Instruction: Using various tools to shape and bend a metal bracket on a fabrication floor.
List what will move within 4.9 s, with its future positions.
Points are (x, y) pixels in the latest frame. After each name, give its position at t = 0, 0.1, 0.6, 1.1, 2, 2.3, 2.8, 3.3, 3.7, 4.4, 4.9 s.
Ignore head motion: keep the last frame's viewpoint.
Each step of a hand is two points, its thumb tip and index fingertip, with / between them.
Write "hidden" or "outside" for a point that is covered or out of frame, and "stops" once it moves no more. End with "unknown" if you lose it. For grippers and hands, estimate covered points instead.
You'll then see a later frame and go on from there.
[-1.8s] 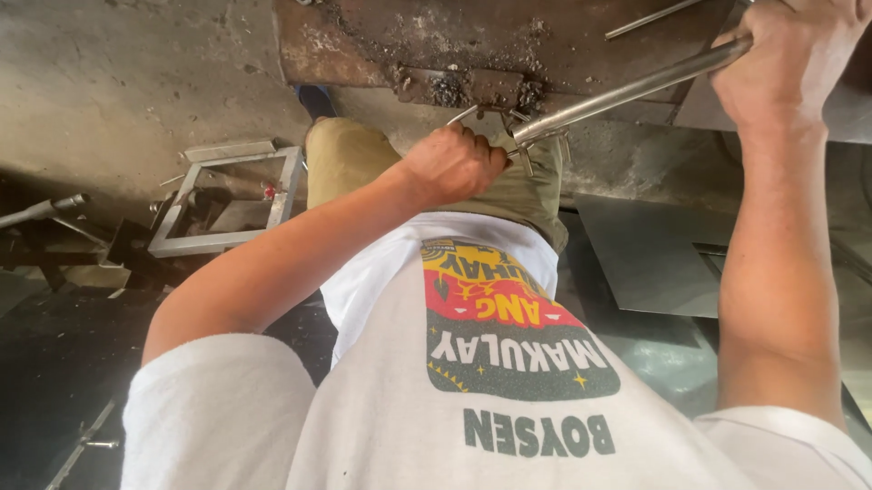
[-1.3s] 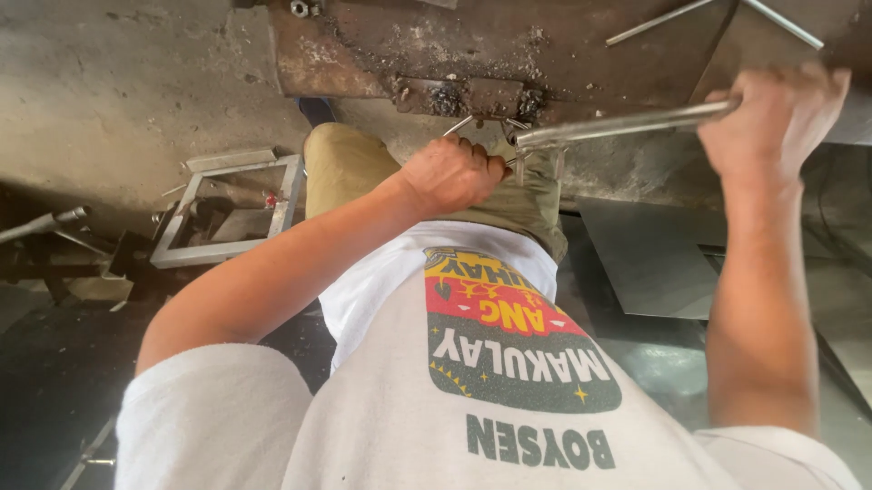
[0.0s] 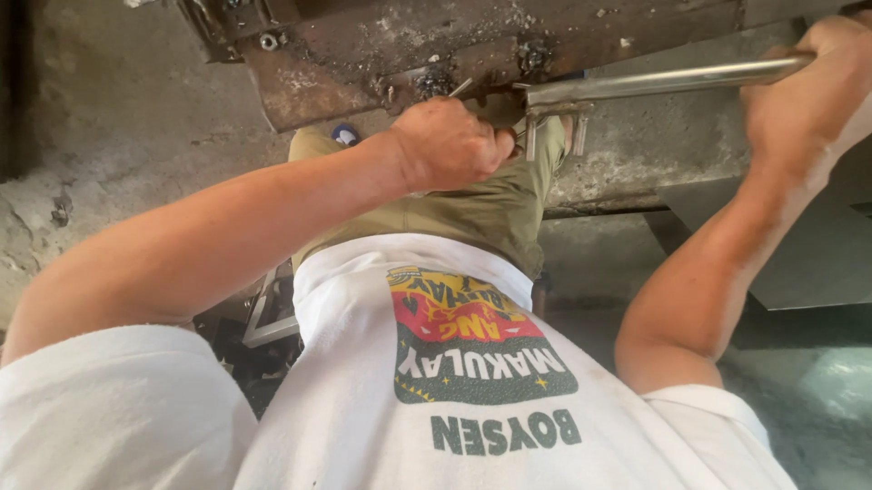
steel bending lever with two pins: (674, 80) (674, 88) (659, 122) (690, 77) outside outside outside outside outside outside (741, 9)
C-shaped steel rod bracket: (493, 125) (491, 124) (488, 123) (500, 116) (503, 145) (484, 165) (551, 156) (518, 145) (517, 147) (523, 140) (523, 139)
left hand: (484, 153)/(474, 147) (481, 155)/(473, 147) (472, 161)/(468, 150) (503, 155)/(498, 154) (480, 168)/(508, 154) (440, 165)/(478, 155) (490, 176)/(517, 161) (453, 157)/(479, 152) (447, 152)/(477, 163) stops
right hand: (815, 89)/(817, 92) (795, 96)/(797, 99) (764, 148)/(766, 149) (833, 60)/(822, 65) (695, 43)/(708, 17) (551, 174)/(536, 178) (579, 84)/(577, 88) (556, 88)/(555, 94) (563, 94)/(559, 100) outside outside

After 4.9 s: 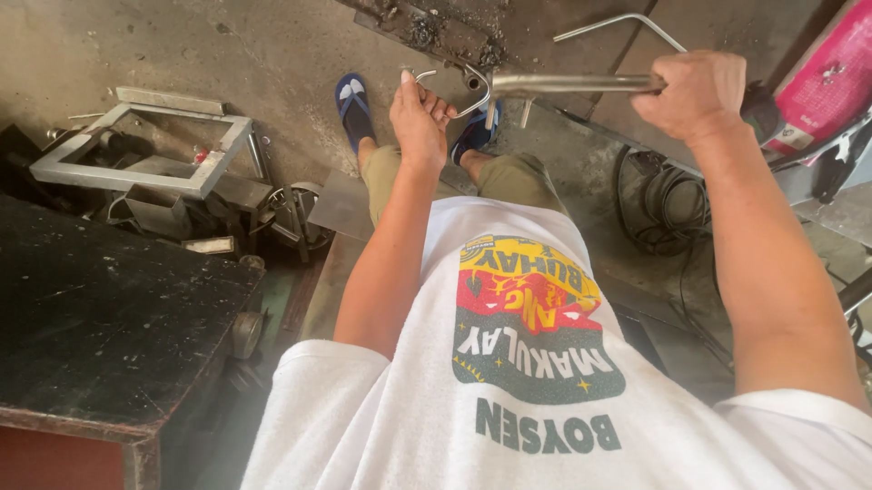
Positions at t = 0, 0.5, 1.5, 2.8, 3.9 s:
steel bending lever with two pins: (586, 84) (564, 59) (562, 72) hidden (566, 83)
C-shaped steel rod bracket: (455, 101) (453, 103) (449, 105) (446, 76) (454, 64)
left hand: (404, 74)/(420, 97) (405, 70)/(421, 96) (406, 71)/(422, 94) (423, 38)/(415, 79) (411, 41)/(432, 73)
right hand: (649, 93)/(670, 98) (632, 66)/(650, 63) (629, 73)/(634, 74) unknown

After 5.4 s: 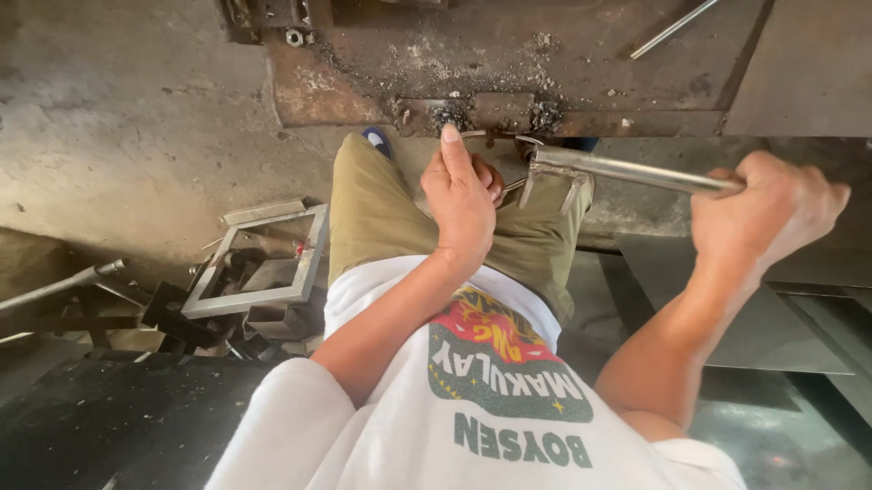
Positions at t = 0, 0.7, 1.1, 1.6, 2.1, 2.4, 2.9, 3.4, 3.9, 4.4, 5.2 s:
steel bending lever with two pins: (640, 174) (646, 161) (688, 102) (666, 124) (651, 144) (654, 148) (638, 163) (637, 162) outside outside outside
C-shaped steel rod bracket: (501, 166) (492, 172) (492, 174) (492, 174) (496, 177) (498, 172) (497, 166) (497, 165) (632, 222) outside outside
left hand: (443, 130)/(465, 169) (444, 175)/(480, 176) (441, 177)/(476, 186) (441, 174)/(475, 185) (448, 166)/(480, 184) (455, 156)/(471, 173) (458, 130)/(458, 158) (470, 152)/(481, 168) (564, 198)/(595, 228) (862, 285)/(838, 301) (821, 437)/(783, 392)
right hand: (736, 199)/(729, 200) (764, 173)/(756, 176) (782, 111)/(790, 113) (772, 115)/(776, 121) (778, 136)/(771, 140) (762, 159)/(757, 164) (736, 207)/(723, 206) (732, 181)/(742, 197) outside outside outside

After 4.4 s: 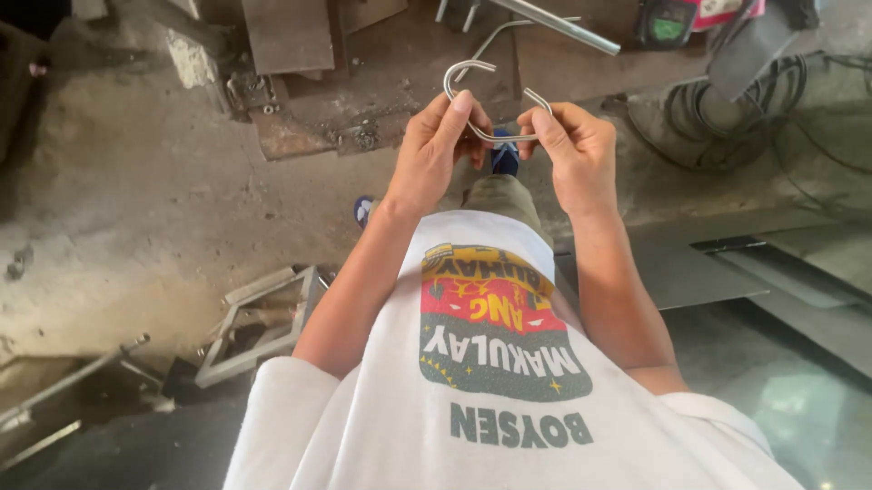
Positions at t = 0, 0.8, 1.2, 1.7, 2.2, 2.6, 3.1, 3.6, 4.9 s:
steel bending lever with two pins: (542, 16) (542, 16) (542, 16) (542, 16) (560, 3) outside (474, 89) (471, 120) (489, 138)
C-shaped steel rod bracket: (496, 122) (531, 147) (509, 158) (478, 145) (412, 157) (402, 156) stops
left hand: (461, 100)/(480, 118) (491, 169)/(482, 163) (458, 162)/(447, 155) (423, 151)/(446, 145) (372, 153)/(388, 161) (364, 149)/(381, 159) (363, 143)/(380, 154) (362, 139)/(379, 151) (382, 139)/(380, 166)
right hand: (537, 121)/(520, 121) (566, 143)/(548, 142) (554, 152)/(531, 150) (516, 130)/(497, 132) (544, 49)/(554, 31) (584, 13)/outside (516, 77)/(532, 67) (514, 112)/(530, 100) (504, 161)/(547, 155)

